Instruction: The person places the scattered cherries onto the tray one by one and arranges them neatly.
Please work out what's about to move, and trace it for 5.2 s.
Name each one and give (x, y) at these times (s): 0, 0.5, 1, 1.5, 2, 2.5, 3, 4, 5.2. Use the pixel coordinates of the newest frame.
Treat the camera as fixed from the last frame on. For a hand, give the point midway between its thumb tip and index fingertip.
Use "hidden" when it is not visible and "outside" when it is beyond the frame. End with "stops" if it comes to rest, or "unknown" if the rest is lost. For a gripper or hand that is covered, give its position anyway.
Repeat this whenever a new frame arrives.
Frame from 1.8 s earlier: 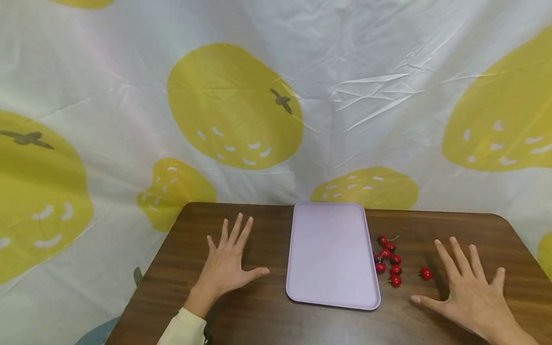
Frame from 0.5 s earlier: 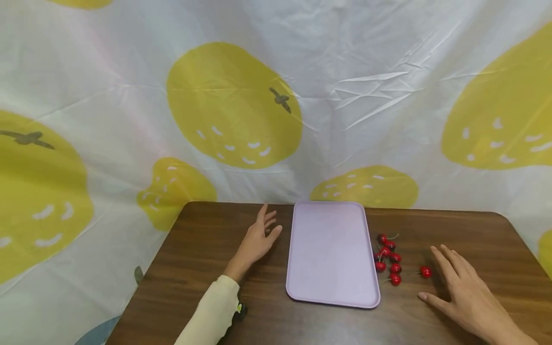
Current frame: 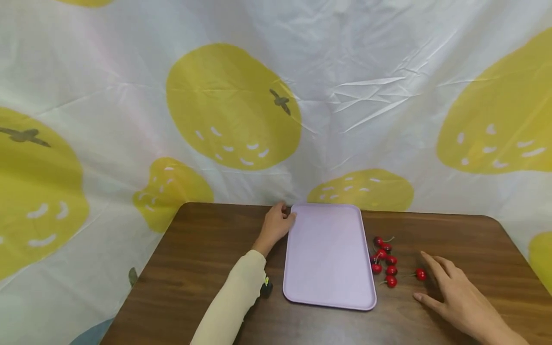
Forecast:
red cherry: (421, 275) (421, 275) (421, 275) (418, 274) (389, 255) (351, 230) (324, 217) (314, 213) (315, 215)
right hand: (411, 268) (410, 265) (414, 268) (410, 268) (381, 253) (348, 230) (323, 217) (313, 214) (386, 238)

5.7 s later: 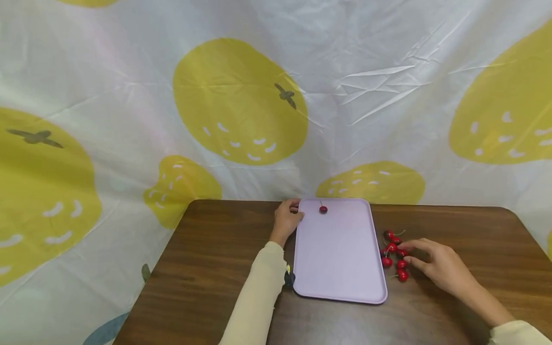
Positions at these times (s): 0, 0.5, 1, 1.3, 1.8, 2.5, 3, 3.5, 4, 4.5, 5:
red cherry: (402, 253) (405, 252) (377, 228) (353, 215) (336, 212) stops
right hand: (397, 249) (397, 247) (373, 226) (352, 214) (336, 210) (333, 208) (360, 223) (389, 229) (384, 229) stops

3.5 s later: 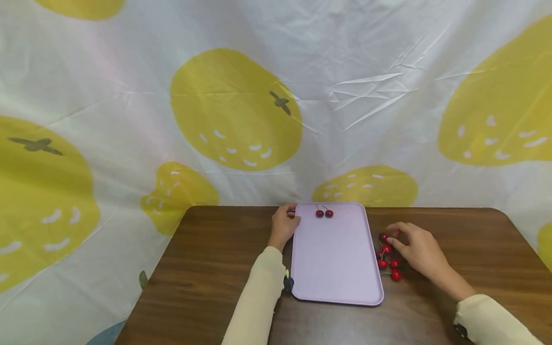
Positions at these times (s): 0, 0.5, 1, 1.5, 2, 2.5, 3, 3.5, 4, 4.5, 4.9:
dark red cherry: (384, 237) (384, 237) (384, 236) (382, 237) (373, 225) (341, 214) stops
right hand: (384, 231) (379, 232) (379, 232) (376, 232) (369, 222) (340, 214) (337, 212) (338, 209) (376, 217) (386, 235) (385, 237)

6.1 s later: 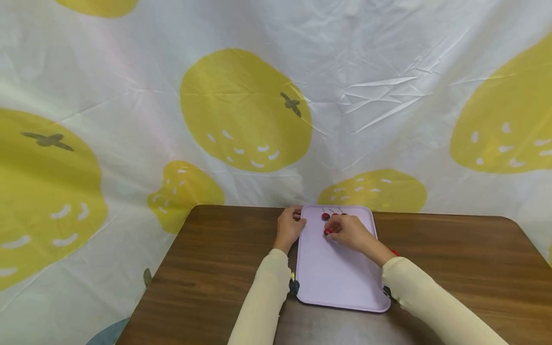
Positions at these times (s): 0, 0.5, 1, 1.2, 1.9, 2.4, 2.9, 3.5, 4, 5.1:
red cherry: (393, 254) (393, 254) (393, 254) (393, 254) (393, 254) (392, 253) (396, 253) (351, 232) (337, 230) (337, 231)
right hand: (328, 230) (327, 227) (329, 226) (339, 224) (390, 245) (387, 247) (387, 246) (350, 229) (337, 228) (382, 233)

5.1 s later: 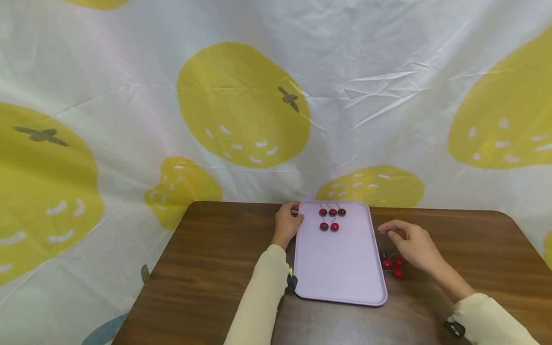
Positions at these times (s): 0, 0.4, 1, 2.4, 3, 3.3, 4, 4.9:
red cherry: (398, 262) (398, 262) (400, 261) (347, 226) stops
right hand: (379, 228) (392, 250) (392, 256) (346, 224) (343, 223) (346, 222) (391, 248) (383, 258)

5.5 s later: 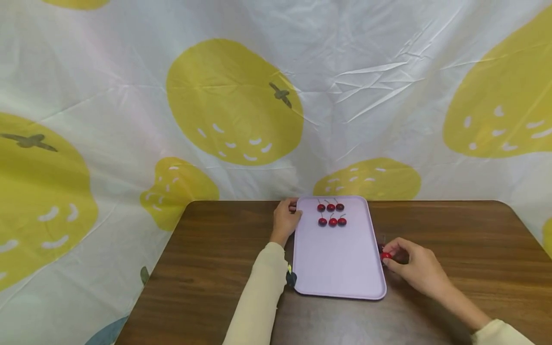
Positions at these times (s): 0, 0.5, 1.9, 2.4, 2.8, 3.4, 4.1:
red cherry: (386, 256) (345, 240) (323, 236) stops
right hand: (380, 251) (345, 237) (323, 231) (346, 231) (386, 239) (390, 257) (393, 259)

